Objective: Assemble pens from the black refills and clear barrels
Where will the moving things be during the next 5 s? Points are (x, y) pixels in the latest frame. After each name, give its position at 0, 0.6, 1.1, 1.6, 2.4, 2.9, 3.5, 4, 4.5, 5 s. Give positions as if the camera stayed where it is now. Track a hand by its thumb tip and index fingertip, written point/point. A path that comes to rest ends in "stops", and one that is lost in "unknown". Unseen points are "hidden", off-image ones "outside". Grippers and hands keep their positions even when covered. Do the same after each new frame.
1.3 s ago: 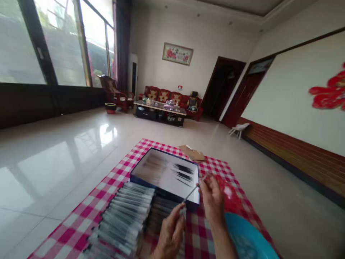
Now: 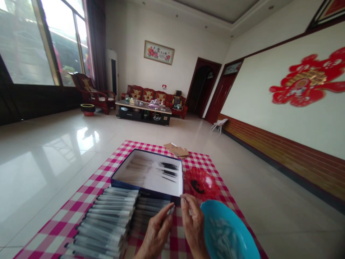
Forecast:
clear pen barrel: (168, 213) (168, 213) (167, 211) (167, 217) (165, 218) (159, 220) (159, 221) (159, 220) (170, 224) (178, 243)
small black end plug: hidden hidden (187, 186) (176, 205) (174, 212) hidden hidden hidden hidden hidden
left hand: (172, 216)/(173, 205) (170, 215)/(173, 205) (169, 213)/(172, 202) (172, 219)/(176, 207) (170, 220)/(177, 214) (168, 219)/(173, 218) (168, 220)/(173, 218) (168, 220)/(173, 220) (174, 225)/(184, 217) (176, 228)/(185, 222)
right hand: (185, 200)/(181, 196) (195, 180)/(197, 180) (187, 186)/(185, 184) (179, 206)/(178, 201) (178, 212)/(175, 208) (176, 213)/(174, 216) (177, 211)/(176, 222) (177, 211)/(176, 223) (181, 210)/(180, 226) (180, 217)/(175, 212)

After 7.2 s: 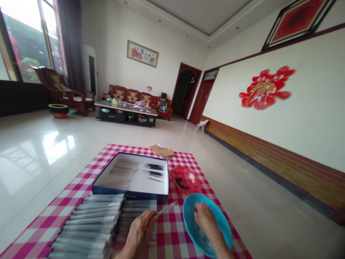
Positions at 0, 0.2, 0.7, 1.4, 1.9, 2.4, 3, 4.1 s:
clear pen barrel: (162, 211) (162, 211) (166, 210) (154, 213) (150, 216) (152, 218) stops
translucent pen cap: hidden (192, 201) (181, 201) (166, 210) (160, 215) (162, 217) stops
left hand: (156, 217)/(159, 217) (156, 215)/(160, 216) (157, 219)/(161, 212) (151, 215)/(155, 216) (153, 214)/(151, 223) (153, 215)/(155, 221) (154, 217)/(155, 226) (153, 220)/(156, 221)

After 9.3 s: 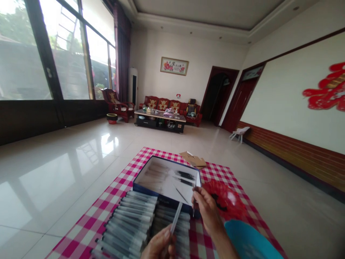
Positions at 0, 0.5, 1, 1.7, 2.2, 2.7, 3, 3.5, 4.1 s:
clear pen barrel: hidden (186, 233) (185, 233) (183, 228) (179, 229) (180, 232) stops
black pen refill: (195, 196) (192, 220) (214, 213) (191, 220) hidden hidden hidden hidden hidden
translucent pen cap: hidden hidden hidden hidden hidden hidden hidden (213, 220) (199, 224)
right hand: (195, 190)/(190, 188) (192, 225)/(190, 221) (215, 214)/(228, 202) (196, 218)/(196, 214) (236, 235)/(229, 228) (251, 253)/(248, 255) (252, 252)/(250, 254) (216, 218)/(214, 213) (203, 223)/(200, 218)

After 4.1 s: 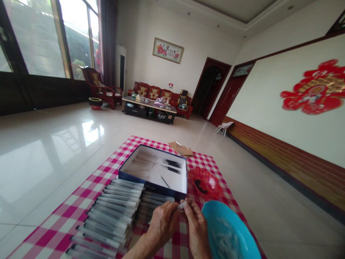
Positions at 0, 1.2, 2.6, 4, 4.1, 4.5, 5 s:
clear pen barrel: (166, 214) (168, 215) (165, 211) (171, 209) (171, 207) (169, 208) (162, 206)
left hand: (177, 210)/(180, 214) (178, 211)/(177, 220) (177, 208)/(177, 214) (177, 206)/(177, 213) (176, 206)/(176, 213) (176, 208)/(178, 213) (174, 205)/(178, 206)
right hand: (186, 205)/(184, 200) (186, 208)/(185, 203) (214, 198)/(211, 194) (186, 203)/(183, 199) (186, 203)/(183, 198) (182, 205)/(178, 199) (182, 205)/(180, 202)

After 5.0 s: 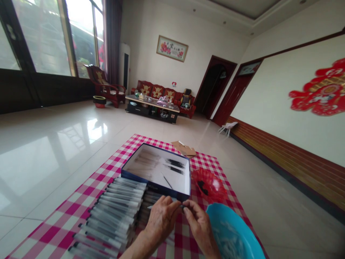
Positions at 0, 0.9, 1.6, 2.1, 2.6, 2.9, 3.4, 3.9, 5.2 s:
clear pen barrel: (164, 207) (165, 208) (165, 210) (166, 193) (175, 195) (181, 207) (184, 217) (185, 216) (184, 241)
translucent pen cap: hidden hidden hidden hidden hidden hidden (206, 212) (199, 214) (197, 232)
left hand: (178, 207)/(181, 208) (179, 211)/(181, 215) (179, 211)/(181, 216) (175, 197)/(175, 190) (180, 200)/(179, 192) (183, 209)/(184, 203) (187, 216)/(185, 230) (187, 219)/(190, 226) (191, 240)/(182, 257)
right hand: (185, 208)/(183, 203) (185, 207)/(182, 214) (185, 206)/(184, 219) (186, 201)/(179, 212) (202, 216)/(197, 217) (219, 232)/(213, 228) (208, 209)/(202, 204) (199, 214)/(196, 212) (201, 236)/(193, 228)

